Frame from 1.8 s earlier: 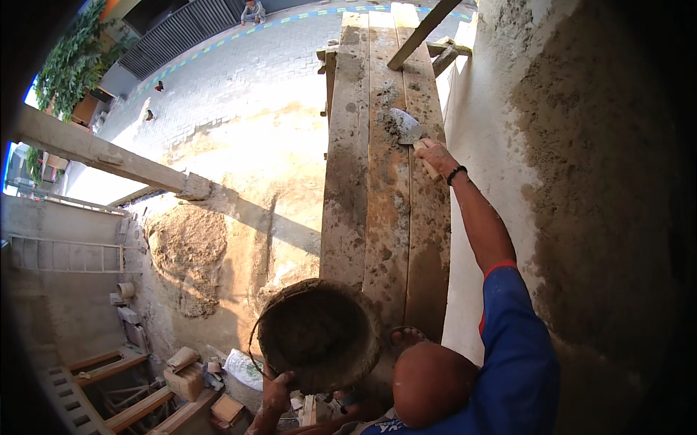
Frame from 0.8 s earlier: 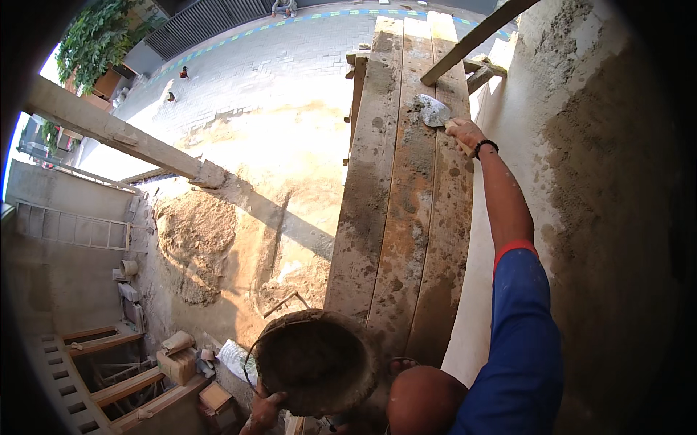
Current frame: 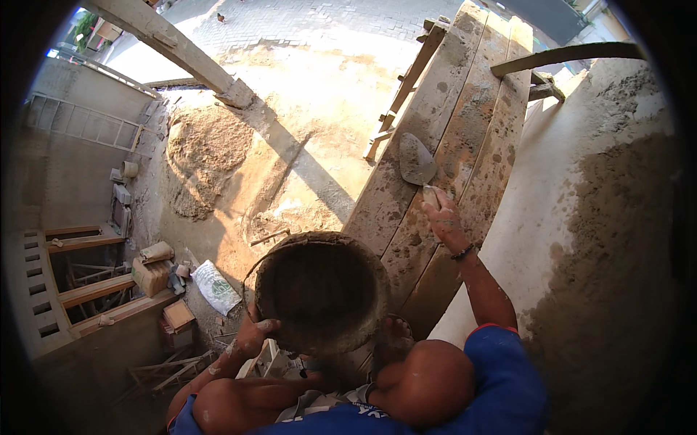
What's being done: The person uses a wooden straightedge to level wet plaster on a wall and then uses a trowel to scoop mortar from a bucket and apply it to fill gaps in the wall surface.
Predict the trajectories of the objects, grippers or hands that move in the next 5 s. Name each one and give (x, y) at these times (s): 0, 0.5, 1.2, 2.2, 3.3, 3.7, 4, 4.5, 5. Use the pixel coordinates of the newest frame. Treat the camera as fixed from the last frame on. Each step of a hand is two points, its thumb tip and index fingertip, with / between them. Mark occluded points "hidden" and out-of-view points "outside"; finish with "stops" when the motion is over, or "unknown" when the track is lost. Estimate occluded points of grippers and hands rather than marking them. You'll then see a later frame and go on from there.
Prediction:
dark mortar bucket: (321, 294) (324, 290) (322, 284) (435, 201) (435, 209) stops
wooden-handled steel trowel: (420, 171) (479, 218) (402, 210) (513, 193) (438, 197) (470, 227) (500, 231) (429, 284) (449, 226)
left hand: (275, 327)/(271, 291) (277, 329)/(278, 294) (274, 324)/(275, 294) (389, 200)/(391, 200) (385, 201)/(389, 206) (419, 207)/(416, 196) (455, 269)/(467, 235) (366, 216)/(369, 201) (372, 224)/(361, 192)
right hand: (422, 201)/(429, 183) (473, 251)/(479, 236) (402, 260)/(405, 245) (494, 231)/(498, 221) (440, 265)/(455, 236) (454, 279)/(471, 256) (477, 282)/(495, 267) (443, 333)/(450, 310) (447, 286)/(458, 260)

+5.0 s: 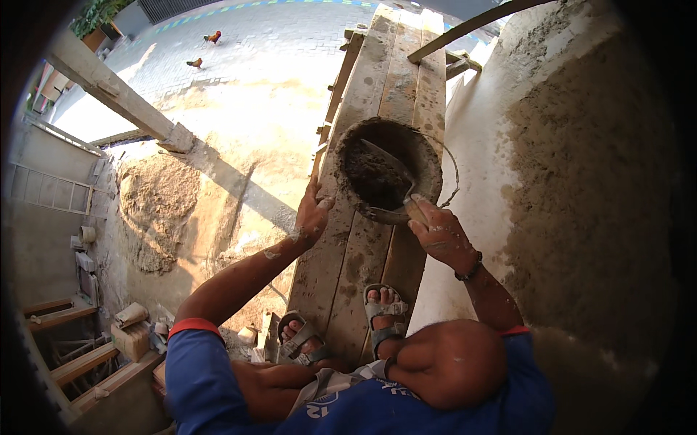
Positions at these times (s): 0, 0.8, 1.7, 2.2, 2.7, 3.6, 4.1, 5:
wooden-handled steel trowel: (399, 174) (393, 122) (412, 151) (425, 135) (404, 139) (405, 124) (420, 151) (464, 170)
blue and white paint bucket: hidden hidden hidden outside outside outside (180, 316) (315, 160)
left hand: (332, 200)/(316, 177) (352, 161)/(327, 141) (228, 221)/(225, 199) (193, 416)/(173, 414) outside outside (152, 342)/(120, 300) (331, 109)/(338, 95)
right hand: (414, 226)/(415, 200) (415, 161)/(414, 142) (448, 178)/(437, 163) (478, 165)/(470, 151) (430, 148)/(420, 129) (424, 138)/(405, 134) (470, 180)/(454, 156) (479, 216)/(479, 193)

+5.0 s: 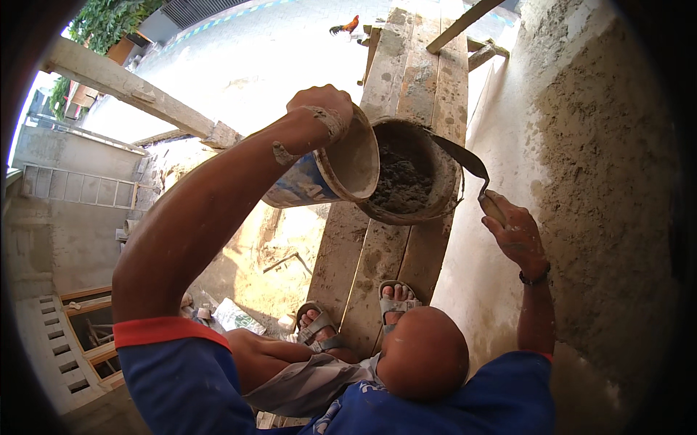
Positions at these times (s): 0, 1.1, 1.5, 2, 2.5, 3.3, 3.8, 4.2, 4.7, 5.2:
wooden-handled steel trowel: (473, 169) (456, 157) (454, 152) (451, 135) (432, 97) (407, 152) (385, 132) (390, 159) (411, 175) (418, 170)
blue and white paint bucket: (325, 163) (327, 168) (331, 167) (327, 167) (254, 205) (223, 404) outside outside outside outside
left hand: (326, 118)/(336, 102) (354, 125)/(353, 117) (358, 132)/(356, 116) (348, 126)/(348, 117) (212, 216)/(209, 180) (243, 433)/(236, 431) outside outside outside (163, 267)/(151, 243)
right hand: (487, 218)/(490, 193) (452, 204)/(458, 196) (450, 200)/(455, 190) (448, 186)/(450, 178) (465, 159)/(467, 135) (436, 166)/(437, 163) (427, 132)/(420, 128) (407, 160)/(408, 157) (449, 181)/(447, 178) (431, 184)/(431, 181)

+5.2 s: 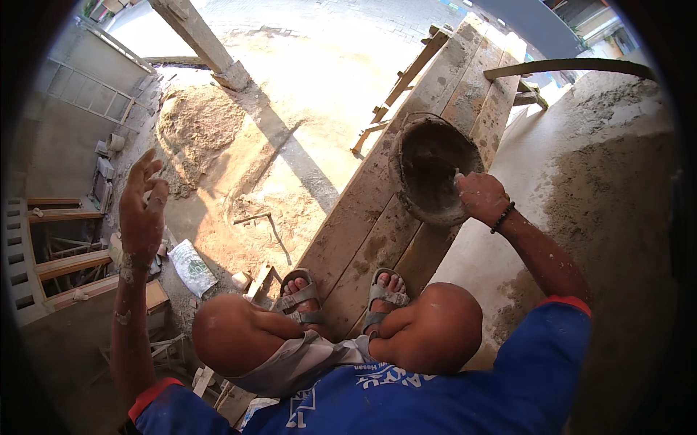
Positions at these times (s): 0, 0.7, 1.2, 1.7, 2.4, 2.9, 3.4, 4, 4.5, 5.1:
wooden-handled steel trowel: (454, 176) (454, 171) (438, 189) (454, 153) (452, 157) (447, 181) (431, 192) (463, 167) (451, 186) (470, 160)
left hand: (160, 187)/(153, 155) (404, 155)/(387, 137) (403, 156)/(390, 136) (405, 157)/(392, 139) (401, 157)/(392, 141) (392, 158)/(384, 145) (392, 156)/(383, 146) (390, 155)/(381, 144) (391, 158)/(385, 141) (395, 158)/(389, 141)
right hand: (461, 192)/(462, 190) (461, 180)/(465, 174) (457, 212)/(458, 201) (463, 160)/(465, 160) (462, 164)/(465, 162) (455, 191)/(455, 193) (437, 199)/(437, 205) (468, 182)/(473, 180) (462, 206)/(463, 203) (476, 173)/(479, 175)

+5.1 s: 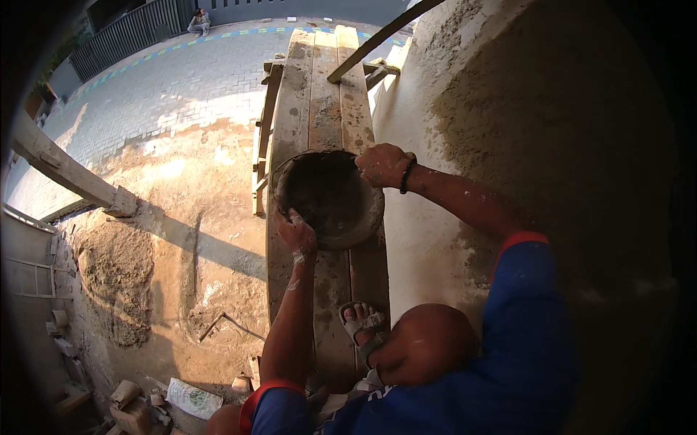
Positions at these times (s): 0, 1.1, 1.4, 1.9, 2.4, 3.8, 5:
wooden-handled steel trowel: (355, 169) (355, 167) (336, 213) (345, 208) (350, 168) (341, 176) (336, 191)
right hand: (367, 176)/(370, 176) (366, 178)/(368, 176) (361, 219)/(365, 218) (358, 219)/(363, 215) (365, 173)/(366, 171) (371, 188)/(373, 183) (361, 202)/(363, 200)

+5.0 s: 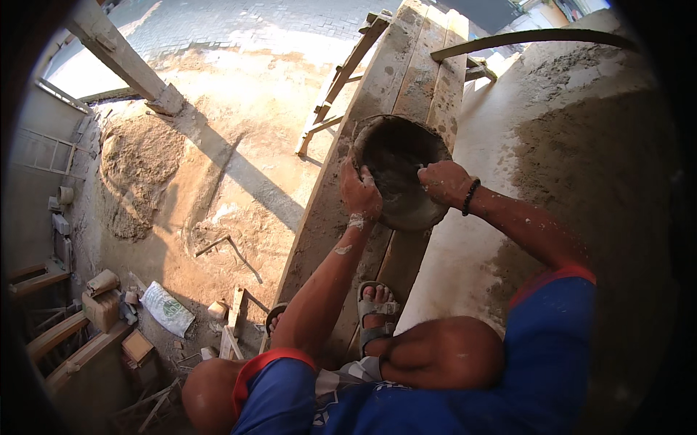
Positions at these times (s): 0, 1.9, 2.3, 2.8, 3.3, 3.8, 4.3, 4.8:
wooden-handled steel trowel: (412, 166) (417, 145) (424, 185) (406, 170) (399, 180) (411, 160) (402, 181) (430, 157)
right hand: (432, 189)/(434, 188) (426, 148)/(427, 146) (435, 191)/(439, 190) (432, 192)/(439, 200) (428, 203)/(427, 199) (427, 168)/(428, 166) (422, 198)/(421, 189) (448, 181)/(452, 175)

